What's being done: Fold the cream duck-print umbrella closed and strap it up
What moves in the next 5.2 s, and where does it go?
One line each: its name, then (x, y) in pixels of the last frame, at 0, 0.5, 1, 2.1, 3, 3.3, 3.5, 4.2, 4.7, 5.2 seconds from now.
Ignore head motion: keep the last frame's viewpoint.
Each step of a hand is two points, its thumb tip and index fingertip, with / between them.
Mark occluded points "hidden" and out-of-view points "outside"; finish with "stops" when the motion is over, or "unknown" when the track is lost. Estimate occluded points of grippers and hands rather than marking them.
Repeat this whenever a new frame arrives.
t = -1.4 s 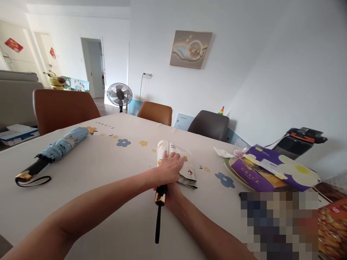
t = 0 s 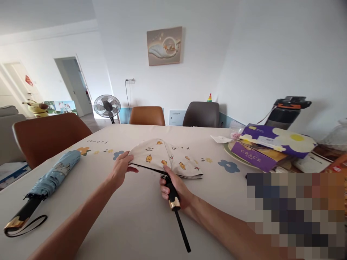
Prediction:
left hand: (135, 156)/(135, 156) (143, 146)/(144, 148) (145, 145)/(143, 146) (139, 142)/(141, 142) (139, 149)/(139, 150) (139, 149)/(140, 149) (141, 148)/(141, 145) (165, 142)/(166, 145) (158, 140)/(165, 143) (156, 144)/(152, 136)
right hand: (165, 163)/(164, 178) (160, 172)/(162, 179) (159, 171)/(162, 180) (159, 172)/(162, 179) (159, 173)/(162, 179) (159, 174)/(162, 180) (160, 172)/(163, 180) (158, 182)/(162, 186) (153, 181)/(147, 187) (159, 170)/(160, 178)

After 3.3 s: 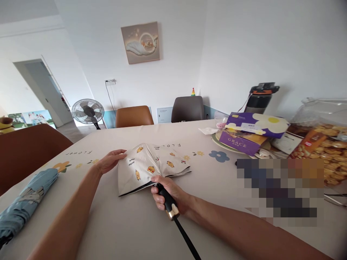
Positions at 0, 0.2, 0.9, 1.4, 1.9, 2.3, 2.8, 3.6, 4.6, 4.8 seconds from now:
left hand: (127, 155)/(129, 154) (130, 153)/(130, 149) (154, 143)/(156, 145) (146, 142)/(155, 143) (145, 146)/(139, 138) (180, 158)/(189, 158) (181, 152)/(183, 154) (125, 162)/(128, 159) (133, 151)/(134, 149) (142, 144)/(141, 145)
right hand: (152, 178)/(156, 185) (152, 176)/(157, 184) (152, 189)/(156, 192) (146, 188)/(140, 197) (151, 175)/(153, 183) (152, 177)/(153, 183) (151, 180)/(153, 183) (152, 175)/(154, 181) (151, 178)/(155, 185) (152, 179)/(155, 184)

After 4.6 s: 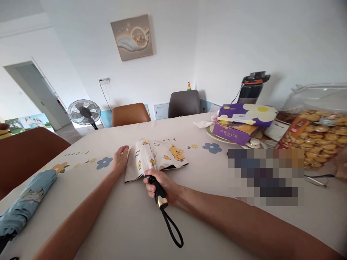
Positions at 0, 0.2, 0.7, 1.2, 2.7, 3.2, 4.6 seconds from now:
cream duck-print umbrella: (149, 166) (149, 166) (148, 167) (148, 168) (149, 166) (155, 164) (154, 162)
left hand: (128, 148)/(129, 147) (136, 141)/(136, 142) (134, 145)/(131, 149) (132, 143)/(133, 143) (130, 146)/(129, 150) (147, 144)/(147, 142) (152, 144)/(146, 141)
right hand: (145, 172)/(148, 179) (146, 173)/(148, 177) (145, 174)/(148, 180) (145, 174)/(147, 179) (151, 161)/(150, 180) (156, 159)/(153, 175) (149, 164)/(150, 170)

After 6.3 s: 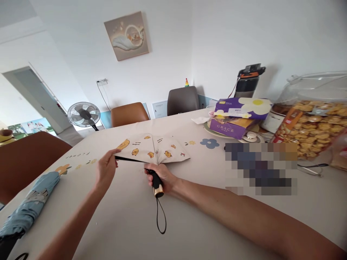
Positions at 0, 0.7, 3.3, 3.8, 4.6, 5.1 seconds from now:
cream duck-print umbrella: (151, 160) (151, 159) (140, 158) (132, 166) (145, 167) (145, 168)
left hand: (112, 158)/(120, 151) (121, 168)/(127, 165) unknown
right hand: (144, 166)/(148, 170) (147, 162)/(150, 167) (138, 170)/(145, 181) (130, 189)/(135, 194) (140, 171)/(141, 175) (139, 172)/(140, 176)

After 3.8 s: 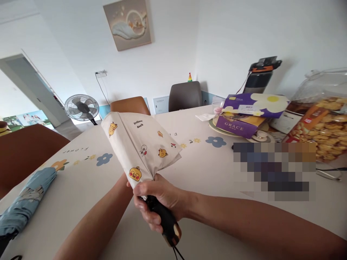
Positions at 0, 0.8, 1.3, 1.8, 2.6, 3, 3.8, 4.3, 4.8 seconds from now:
cream duck-print umbrella: (137, 166) (149, 166) (149, 167) (150, 167) (151, 163) (152, 161) (155, 160) (151, 161) (152, 161)
right hand: (135, 194)/(140, 198) (144, 170)/(145, 174) (143, 172)/(143, 176) (143, 172)/(144, 175) (144, 167)/(148, 175) (147, 162)/(150, 175) (150, 165)/(153, 171) stops

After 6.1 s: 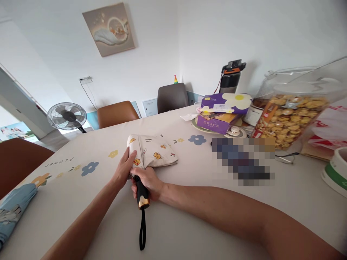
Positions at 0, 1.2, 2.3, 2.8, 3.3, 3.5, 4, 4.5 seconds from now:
cream duck-print umbrella: (137, 165) (127, 165) (136, 166) stops
left hand: (136, 150)/(132, 146) (106, 142)/(128, 140) (147, 163)/(147, 154) (151, 166)/(153, 157) (156, 164)/(159, 161) (155, 163)/(160, 158) (156, 152)/(157, 158) (148, 145)/(148, 149)
right hand: (130, 170)/(133, 174) (121, 188)/(129, 190) (132, 172)/(129, 176) (132, 172)/(129, 177) (131, 169)/(130, 176) (133, 168)/(132, 177) (132, 172)/(131, 178) (132, 174)/(129, 177)

